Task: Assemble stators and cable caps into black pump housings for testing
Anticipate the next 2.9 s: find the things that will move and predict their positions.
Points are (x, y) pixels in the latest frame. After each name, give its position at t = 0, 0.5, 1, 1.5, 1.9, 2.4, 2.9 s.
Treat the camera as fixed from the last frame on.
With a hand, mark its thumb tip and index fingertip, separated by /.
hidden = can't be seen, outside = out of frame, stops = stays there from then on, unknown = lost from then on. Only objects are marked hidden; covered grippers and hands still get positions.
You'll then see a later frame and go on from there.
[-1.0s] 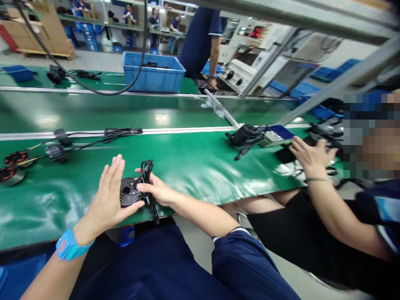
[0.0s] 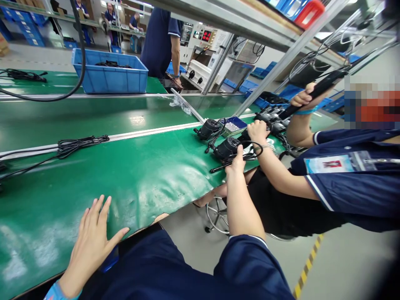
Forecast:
copper stator with wired cap: outside outside outside outside outside (45, 238) (89, 218)
copper stator with wired cap: outside outside outside outside outside (37, 219) (81, 199)
left hand: (125, 227)/(109, 198) (124, 227)/(109, 199) (125, 227)/(111, 199) outside outside (45, 233)/(39, 222) (87, 210)/(79, 199)
right hand: (241, 146)/(242, 152) (245, 148)/(248, 150) (221, 165)/(226, 158) (98, 165)/(91, 148) (100, 145)/(94, 142) (159, 128)/(156, 126) (163, 124)/(159, 120)

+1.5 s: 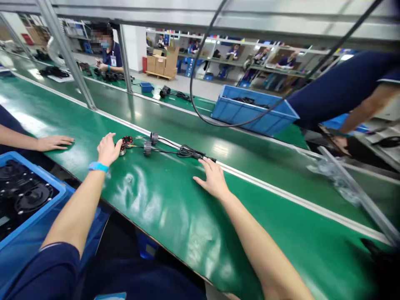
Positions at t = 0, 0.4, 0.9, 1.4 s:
copper stator with wired cap: (123, 150) (120, 150) (156, 204) (182, 219)
copper stator with wired cap: (128, 142) (128, 143) (156, 186) (181, 198)
left hand: (122, 143)/(118, 135) (122, 151)/(125, 144) (152, 197)/(152, 186) (179, 210)/(177, 195)
right hand: (196, 177)/(200, 161) (204, 162)/(201, 156) (288, 192)/(283, 186) (307, 194)/(299, 184)

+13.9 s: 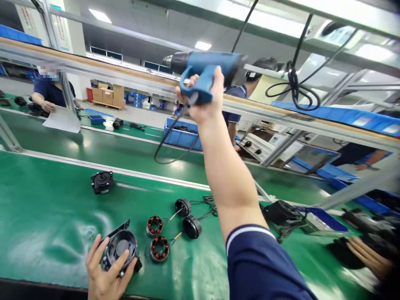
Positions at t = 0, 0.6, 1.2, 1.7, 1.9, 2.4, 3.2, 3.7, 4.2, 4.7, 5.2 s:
copper stator with wired cap: (159, 248) (159, 248) (160, 254) (165, 250) (164, 251) (157, 261) (129, 256) (118, 254) (107, 238) (123, 248) (131, 254)
black pump housing: (121, 248) (120, 251) (119, 257) (118, 256) (119, 256) (121, 254) (121, 255) (115, 251) (106, 240) (123, 249) (131, 257)
left hand: (126, 254)/(126, 253) (127, 254)/(117, 248) (131, 263)/(117, 254) (130, 265)/(116, 255) (130, 265)/(118, 255) (135, 264)/(113, 240) (140, 267)/(105, 235) (131, 263)/(94, 235) (122, 243)/(91, 240) (137, 253)/(124, 263) (138, 267)/(129, 264)
right hand: (220, 61)/(197, 75) (187, 253)/(179, 228) (178, 287)/(176, 279) (179, 275)/(177, 257) (181, 268)/(174, 261) (161, 279)/(162, 274) (128, 275)/(123, 242) (114, 286)/(113, 242) outside (160, 251)/(160, 212) (148, 240)/(151, 210)

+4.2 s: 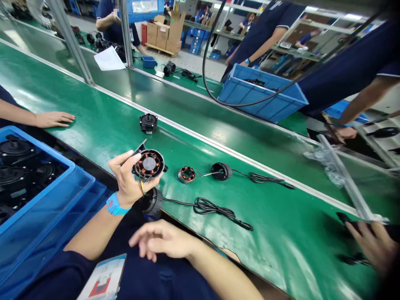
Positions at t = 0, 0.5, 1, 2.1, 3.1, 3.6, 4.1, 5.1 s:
copper stator with wired cap: (149, 165) (160, 178) (165, 185) (159, 177) hidden hidden hidden hidden
black pump housing: (149, 164) (160, 178) (165, 186) (160, 177) (163, 172) (163, 176) (165, 178) (242, 206)
left hand: (160, 173)/(139, 158) (170, 186)/(159, 186) (169, 195)/(163, 190) (162, 190)/(156, 185) (153, 181)/(168, 177) (153, 184)/(166, 183) (176, 196)/(175, 153) (167, 194)/(167, 164)
right hand: (146, 250)/(131, 245) (196, 190)/(200, 163) (181, 181)/(190, 159) (181, 163)/(178, 162) (176, 151)/(172, 159) (171, 158)/(167, 167) (158, 177)/(157, 171) (255, 219)/(255, 189)

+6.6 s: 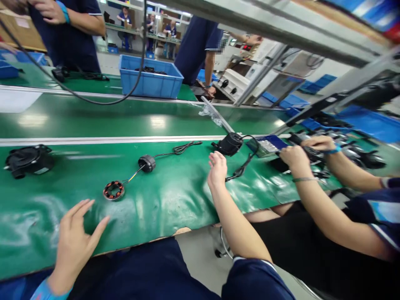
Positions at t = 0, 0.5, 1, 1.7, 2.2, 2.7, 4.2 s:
copper stator with wired cap: (114, 190) (104, 193) (94, 204) (107, 204) (98, 206) (108, 203) (60, 210)
black pump housing: (29, 161) (29, 161) (29, 161) (16, 163) (100, 198) (109, 201) (72, 200)
left hand: (106, 215)/(93, 198) (105, 205)/(111, 200) (85, 206)/(90, 199) (55, 161)/(59, 152) (114, 205)/(73, 191) (124, 211)/(89, 196) (91, 201)/(37, 210)
right hand: (213, 152)/(210, 149) (134, 200)/(129, 197) (120, 201)/(117, 196) (116, 213)/(109, 208) (97, 228)/(87, 194) (104, 222)/(104, 191) outside

